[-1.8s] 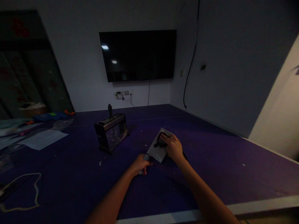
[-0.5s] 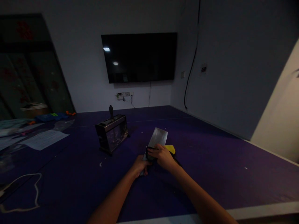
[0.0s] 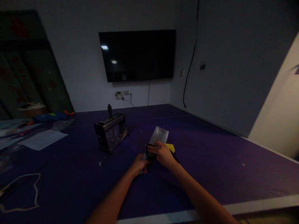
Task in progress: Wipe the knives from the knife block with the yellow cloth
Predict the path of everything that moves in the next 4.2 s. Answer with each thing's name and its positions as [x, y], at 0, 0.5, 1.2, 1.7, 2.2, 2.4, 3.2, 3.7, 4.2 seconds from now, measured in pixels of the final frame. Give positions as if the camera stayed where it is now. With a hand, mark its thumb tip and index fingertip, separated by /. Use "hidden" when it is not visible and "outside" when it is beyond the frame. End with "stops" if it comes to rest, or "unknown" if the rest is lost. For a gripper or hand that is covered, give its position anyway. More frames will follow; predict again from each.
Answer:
steel cleaver with pale handle: [157, 141] [156, 152] [157, 152] [155, 148] [146, 142] [142, 141] [114, 98] [102, 109] [101, 109]
yellow and dark grey cloth: [169, 149] [164, 145] [173, 151] [170, 150] [171, 149] [169, 149] [174, 158] stops
left hand: [151, 162]/[150, 162] [152, 165]/[151, 163] [153, 165]/[151, 164] [151, 163]/[150, 161] [147, 158]/[145, 158] [145, 155]/[143, 156] [99, 106]/[95, 102] [83, 111]/[82, 107] [84, 109]/[82, 105]
right hand: [157, 154]/[146, 151] [167, 146]/[156, 140] [175, 143]/[166, 134] [173, 143]/[165, 135] [163, 151]/[150, 144] [160, 153]/[147, 148] [164, 151]/[158, 150] stops

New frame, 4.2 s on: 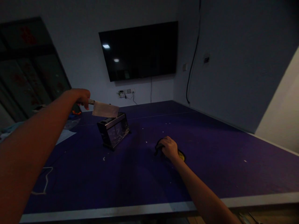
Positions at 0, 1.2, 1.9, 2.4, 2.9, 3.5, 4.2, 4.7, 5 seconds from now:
steel cleaver with pale handle: [102, 109] [113, 107] [117, 108] stops
honing steel with black handle: [111, 110] [111, 110] [111, 110] [111, 109] [105, 81] [158, 143] [156, 142] [152, 142] [152, 139]
yellow and dark grey cloth: [174, 153] [175, 154] [176, 153] [175, 154] [175, 152] [165, 148] [162, 151] [161, 154] [160, 156]
left hand: [87, 109]/[85, 105] [114, 96]/[115, 100] [120, 112]/[125, 110] [113, 108]/[109, 111] [106, 68]/[102, 75] [159, 166]/[164, 165] [153, 153]/[154, 150] [155, 153]/[156, 158] [154, 152]/[153, 156]
right hand: [165, 147]/[158, 145] [164, 148]/[158, 146] [164, 148]/[158, 147] [164, 147]/[158, 147] [164, 147]/[158, 146] [163, 138]/[159, 140] [156, 140]/[158, 140] unknown

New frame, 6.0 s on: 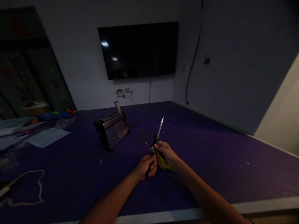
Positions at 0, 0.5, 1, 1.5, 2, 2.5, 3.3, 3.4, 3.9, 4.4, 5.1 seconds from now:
honing steel with black handle: [156, 141] [156, 140] [156, 140] [158, 140] [158, 140] [159, 142] [161, 148] [162, 149] [165, 152] [167, 154] [166, 155]
yellow and dark grey cloth: [162, 161] [161, 161] [160, 161] [159, 160] [162, 161] [164, 160] [167, 158] [168, 158] [171, 157] [174, 155] [175, 154]
left hand: [155, 155]/[155, 161] [156, 155]/[155, 160] [151, 157]/[149, 158] [148, 156]/[149, 158] [156, 154]/[155, 161] [158, 155]/[156, 161] [162, 158]/[158, 166] [162, 159]/[158, 167] [163, 163]/[162, 169] [164, 166]/[162, 172] [165, 165]/[162, 171]
right hand: [154, 146]/[155, 148] [154, 146]/[154, 148] [153, 146]/[152, 147] [153, 145]/[153, 146] [155, 145]/[155, 146] [157, 143]/[157, 144] [165, 138]/[164, 138] [166, 137]/[166, 138] [172, 136]/[172, 136] [177, 134]/[178, 136] [179, 134]/[180, 135]

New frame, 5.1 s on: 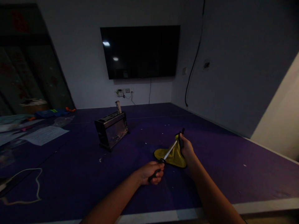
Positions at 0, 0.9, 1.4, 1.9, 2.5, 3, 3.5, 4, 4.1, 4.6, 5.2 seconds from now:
honing steel with black handle: [166, 156] [167, 155] [166, 156] [163, 155] [159, 152] [156, 144] [156, 141] [157, 141] [157, 141] [155, 143] [155, 144]
yellow and dark grey cloth: [174, 155] [174, 155] [173, 155] [168, 155] [164, 159] [163, 164] [161, 164] [160, 164] [160, 164] [162, 165] [163, 165]
left hand: [165, 165]/[162, 171] [165, 167]/[161, 173] [165, 165]/[162, 172] [163, 162]/[161, 170] [160, 159]/[158, 167] [157, 155]/[156, 162] [154, 156]/[153, 159] [146, 158]/[147, 158] [146, 158]/[148, 158] [154, 155]/[153, 160] [153, 152]/[152, 160]
right hand: [178, 135]/[179, 136] [178, 135]/[178, 137] [178, 134]/[177, 137] [173, 134]/[171, 139] [164, 137]/[163, 141] [156, 142]/[155, 146] [153, 145]/[152, 148] [151, 145]/[152, 149] [151, 145]/[152, 149] [151, 146]/[152, 148] [154, 146]/[155, 148]

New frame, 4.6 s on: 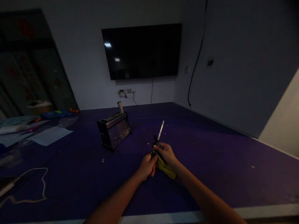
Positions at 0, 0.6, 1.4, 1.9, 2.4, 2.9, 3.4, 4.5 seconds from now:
honing steel with black handle: [157, 143] [158, 145] [159, 143] [158, 143] [158, 142] [158, 144] [160, 148] [167, 158]
yellow and dark grey cloth: [164, 166] [166, 166] [164, 166] [164, 166] [166, 166] [166, 166] [167, 162] [177, 154]
left hand: [157, 155]/[156, 161] [155, 152]/[155, 161] [157, 157]/[156, 161] [154, 158]/[153, 160] [157, 155]/[157, 161] [153, 153]/[153, 160] [156, 154]/[155, 162] [164, 164]/[162, 171]
right hand: [154, 147]/[154, 148] [157, 146]/[158, 148] [154, 147]/[155, 149] [153, 148]/[155, 149] [155, 148]/[155, 148] [156, 148]/[156, 147] [163, 141]/[162, 141] [183, 134]/[183, 137]

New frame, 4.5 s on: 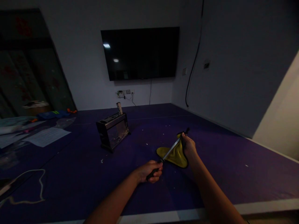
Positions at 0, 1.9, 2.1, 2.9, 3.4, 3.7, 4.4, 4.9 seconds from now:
steel cleaver with pale handle: [120, 108] [120, 108] [120, 108] [120, 108] [120, 108] [120, 108] [119, 108] [127, 103]
honing steel with black handle: [165, 157] [86, 109] [95, 99] [112, 107] [114, 107] [114, 107] [112, 109] [115, 103]
yellow and dark grey cloth: [175, 154] [175, 153] [175, 153] [174, 153] [173, 153] [174, 154] [205, 157] [207, 156]
black and steel knife block: [114, 131] [114, 131] [114, 131] [114, 131] [114, 131] [114, 131] [115, 130] [121, 124]
left hand: [163, 164]/[160, 171] [77, 106]/[77, 108] [88, 93]/[89, 96] [113, 111]/[114, 114] [111, 114]/[116, 110] [104, 121]/[89, 121] [107, 125]/[96, 125] [106, 120]/[102, 117]
right hand: [181, 134]/[181, 137] [182, 135]/[181, 140] [180, 136]/[178, 140] [174, 136]/[174, 138] [175, 136]/[175, 138] [177, 136]/[177, 139] [204, 145]/[206, 142] [167, 133]/[168, 126]

